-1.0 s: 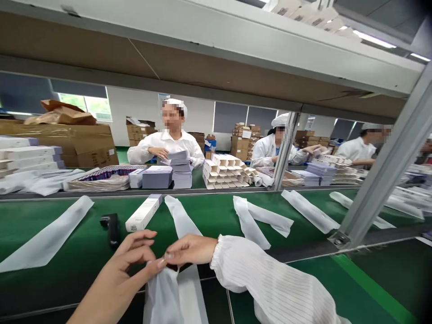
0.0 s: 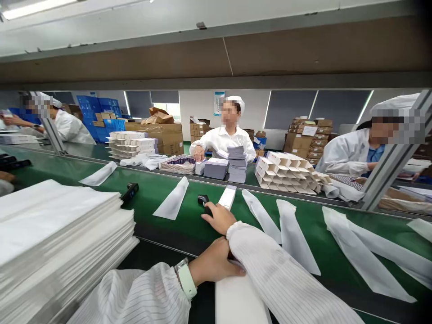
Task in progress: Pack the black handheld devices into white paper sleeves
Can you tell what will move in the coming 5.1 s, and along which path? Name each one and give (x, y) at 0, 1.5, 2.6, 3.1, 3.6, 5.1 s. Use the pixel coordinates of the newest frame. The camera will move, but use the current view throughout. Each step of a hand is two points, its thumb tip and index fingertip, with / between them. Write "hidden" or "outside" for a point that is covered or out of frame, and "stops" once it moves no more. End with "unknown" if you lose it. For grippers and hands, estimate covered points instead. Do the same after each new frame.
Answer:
black handheld device: (205, 204) (256, 221) (252, 223) hidden hidden hidden
white paper sleeve: hidden (243, 304) (246, 298) (237, 290) (227, 278) (325, 242)
black handheld device: (130, 193) (130, 193) (130, 193) (130, 193) (130, 193) (230, 207)
right hand: (206, 216)/(207, 208) (255, 207)/(261, 190) (250, 210)/(256, 193) unknown

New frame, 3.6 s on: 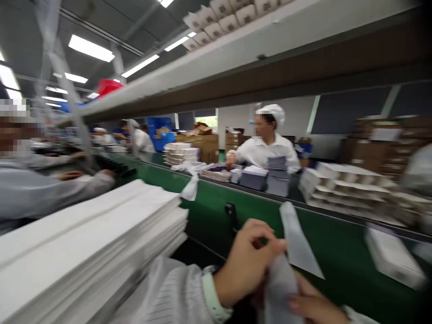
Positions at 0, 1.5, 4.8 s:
white paper sleeve: (280, 293) (428, 295) hidden
black handheld device: (232, 216) (272, 220) hidden
left hand: (288, 243)/(282, 253) (271, 280)/(275, 284) (292, 306)/(291, 293)
right hand: (288, 290)/(268, 267) (271, 218)/(274, 208) unknown

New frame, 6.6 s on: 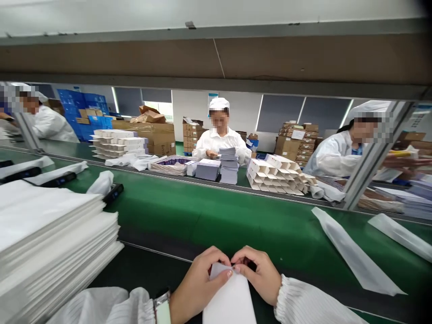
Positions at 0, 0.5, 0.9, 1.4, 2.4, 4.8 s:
white paper sleeve: (229, 297) (231, 295) (230, 295) (230, 292) (231, 278) hidden
left hand: (230, 268)/(233, 270) (230, 266)/(223, 279) (232, 269)/(225, 281) (231, 263)/(217, 278) (234, 276)/(222, 282) unknown
right hand: (237, 264)/(233, 265) (238, 262)/(234, 264) (233, 278)/(236, 280) (234, 267)/(251, 284) (234, 276)/(247, 292) (235, 231)/(231, 240)

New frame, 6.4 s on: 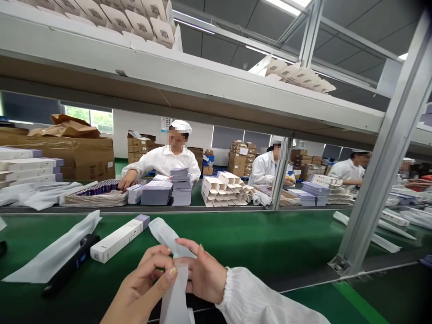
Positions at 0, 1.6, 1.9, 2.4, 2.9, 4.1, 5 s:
white paper sleeve: (175, 288) (266, 245) stops
black handheld device: (71, 265) (138, 248) (180, 240) (179, 250) (170, 263) hidden hidden
white paper sleeve: hidden outside outside outside outside (167, 274) (223, 250)
black handheld device: (55, 268) (55, 268) (55, 268) (55, 268) (55, 268) hidden (160, 244)
left hand: (173, 266)/(169, 279) outside outside outside outside (140, 254)/(144, 245) outside
right hand: (196, 257)/(172, 260) (140, 247)/(145, 230) (183, 235)/(189, 217) (184, 244)/(193, 215) (174, 257)/(182, 226) (179, 235)/(171, 241) (161, 255)/(163, 239)

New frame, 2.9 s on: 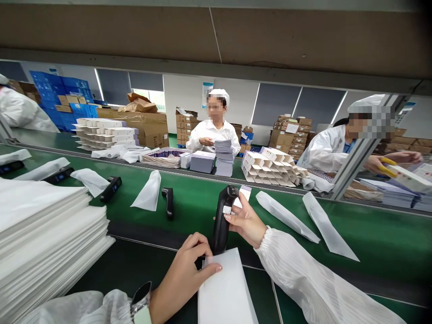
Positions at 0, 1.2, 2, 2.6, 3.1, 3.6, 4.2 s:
white paper sleeve: (226, 288) (229, 227) (298, 223) stops
black handheld device: (168, 202) hidden (210, 202) (229, 217) (220, 229) hidden hidden
white paper sleeve: hidden (217, 296) (221, 290) (224, 292) (227, 283) (226, 261) (266, 206)
left hand: (218, 263)/(210, 264) (202, 204)/(202, 198) (214, 276)/(207, 274) (214, 262)/(208, 267) (221, 238)/(212, 248) (205, 213)/(209, 216) (219, 279)/(211, 271)
right hand: (227, 215)/(232, 190) (231, 198)/(222, 201) (210, 211)/(211, 199) (230, 212)/(237, 192) (224, 217)/(218, 229) (224, 246)/(218, 224) (236, 195)/(238, 187)

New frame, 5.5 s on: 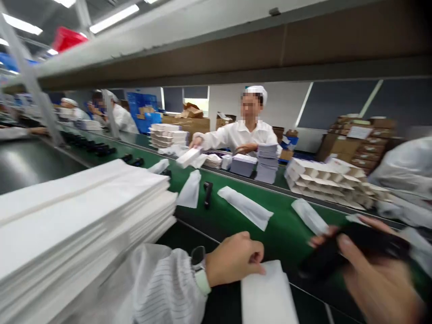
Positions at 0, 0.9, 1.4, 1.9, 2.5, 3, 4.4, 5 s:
black handheld device: (348, 250) (280, 235) (295, 238) (311, 241) hidden hidden hidden hidden
white paper sleeve: (268, 295) (268, 287) hidden hidden outside outside outside outside
black handheld device: (207, 193) (207, 193) (207, 193) (207, 193) (207, 193) (207, 193) (277, 229) hidden
white paper sleeve: hidden hidden hidden hidden hidden (278, 310) (277, 309) (385, 260)
left hand: (270, 280)/(258, 269) (280, 274)/(267, 268) (291, 280)/(282, 270) (324, 322)/(306, 293) (352, 304)/(336, 307) (356, 310)/(344, 307) (272, 271)/(264, 272) (278, 273)/(270, 259)
right hand: (338, 233)/(354, 214) (281, 218)/(279, 213) unknown

